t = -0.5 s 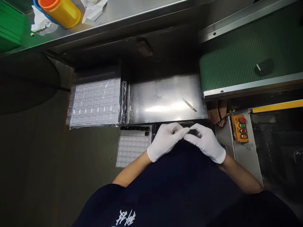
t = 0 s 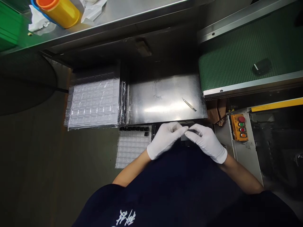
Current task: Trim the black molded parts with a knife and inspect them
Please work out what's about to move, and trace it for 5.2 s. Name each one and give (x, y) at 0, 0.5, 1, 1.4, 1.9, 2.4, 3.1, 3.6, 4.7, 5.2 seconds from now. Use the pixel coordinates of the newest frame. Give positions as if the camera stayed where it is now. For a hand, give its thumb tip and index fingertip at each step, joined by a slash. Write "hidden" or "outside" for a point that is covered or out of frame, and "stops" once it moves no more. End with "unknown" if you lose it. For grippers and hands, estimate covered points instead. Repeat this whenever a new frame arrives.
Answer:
black plug adapter housing: (187, 136) (185, 138) (177, 139) (178, 138) (177, 139) (172, 133) (177, 132) (180, 129) (183, 126) (183, 126)
left hand: (190, 128)/(180, 137) (185, 127)/(175, 138) (175, 128)/(175, 137) (177, 126)/(171, 137) (176, 127)/(167, 139) (170, 123)/(161, 136) (174, 121)/(166, 134) (179, 119)/(170, 131) (180, 117)/(170, 130) (180, 115)/(172, 129)
right hand: (184, 132)/(186, 136) (195, 125)/(185, 132) (188, 134)/(179, 132) (183, 136)/(177, 134) (180, 137)/(176, 136) (183, 143)/(180, 143) (198, 132)/(196, 137) (190, 137)/(183, 137) (196, 133)/(190, 134) (208, 116)/(203, 121)

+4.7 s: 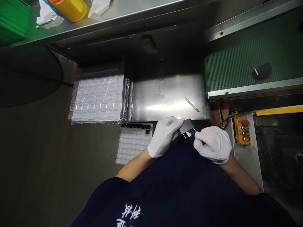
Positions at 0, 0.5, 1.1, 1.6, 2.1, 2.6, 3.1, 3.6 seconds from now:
left hand: (185, 119)/(174, 131) (186, 116)/(176, 130) (186, 117)/(176, 131) (183, 118)/(175, 131) (186, 120)/(176, 130) (180, 114)/(179, 126) (186, 118)/(175, 129) (187, 116)/(176, 128)
right hand: (200, 135)/(194, 136) (213, 119)/(208, 123) (202, 117)/(200, 119) (189, 126)/(187, 122) (189, 128)/(186, 122) (185, 125)/(180, 122) (187, 129)/(183, 127) (187, 129)/(182, 127)

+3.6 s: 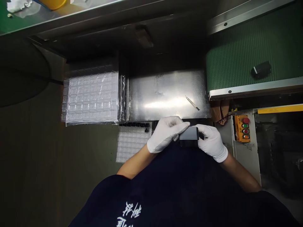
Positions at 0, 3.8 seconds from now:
left hand: (191, 122)/(179, 133) outside
right hand: (190, 133)/(185, 131) outside

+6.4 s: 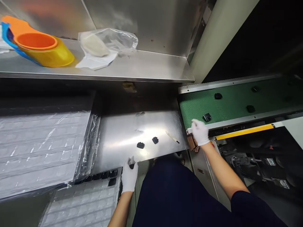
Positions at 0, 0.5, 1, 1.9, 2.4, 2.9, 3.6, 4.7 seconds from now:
trimming knife with pale handle: (172, 137) (172, 137) (172, 137) (188, 142) (211, 169) (207, 171) (212, 170) (222, 168)
black plug adapter housing: (207, 117) (192, 128) (177, 167) (177, 167) (200, 179) (204, 184) stops
left hand: (136, 162)/(130, 158) (170, 158)/(172, 156) (187, 179)/(188, 171) (191, 172)/(188, 163) (222, 193)/(215, 181) (226, 198)/(220, 188) (226, 199)/(219, 186) (226, 199)/(218, 183)
right hand: (191, 124)/(189, 122) (189, 134)/(189, 127) unknown

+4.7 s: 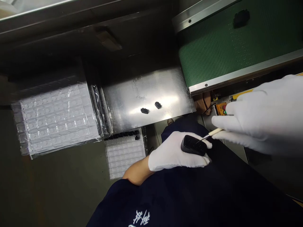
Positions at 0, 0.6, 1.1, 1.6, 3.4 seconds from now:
trimming knife with pale handle: (212, 133) (220, 142) (206, 141) (168, 106) hidden
black plug adapter housing: (194, 146) (196, 149) (193, 149) (168, 144) (298, 148)
black plug adapter housing: (241, 18) (241, 18) (241, 18) (241, 18) (247, 30)
left hand: (212, 167)/(210, 148) (214, 170)/(211, 153) (209, 171)/(206, 154) (182, 154)/(186, 139) (248, 44)/(242, 37)
right hand: (219, 132)/(234, 126) (214, 144)/(244, 136) (199, 145)/(232, 134) (169, 107)/(173, 111) (295, 146)/(294, 141)

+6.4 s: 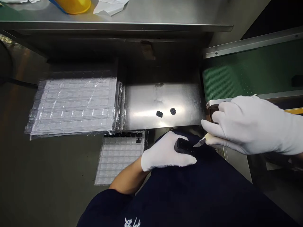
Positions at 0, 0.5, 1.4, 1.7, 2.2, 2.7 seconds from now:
trimming knife with pale handle: (205, 139) (203, 143) (195, 133) (182, 126) (188, 109) (186, 109)
black plug adapter housing: (185, 147) (184, 153) (178, 149) (179, 146) (173, 146) (169, 132)
left hand: (197, 161)/(191, 160) (197, 168)/(181, 165) (191, 164)/(182, 161) (189, 156)/(179, 157) (183, 149)/(186, 139) (178, 134)/(178, 131)
right hand: (214, 126)/(221, 122) (223, 123)/(222, 123) (193, 133)/(200, 124) (181, 138)/(182, 127) (184, 111)/(190, 116) (186, 110)/(187, 110)

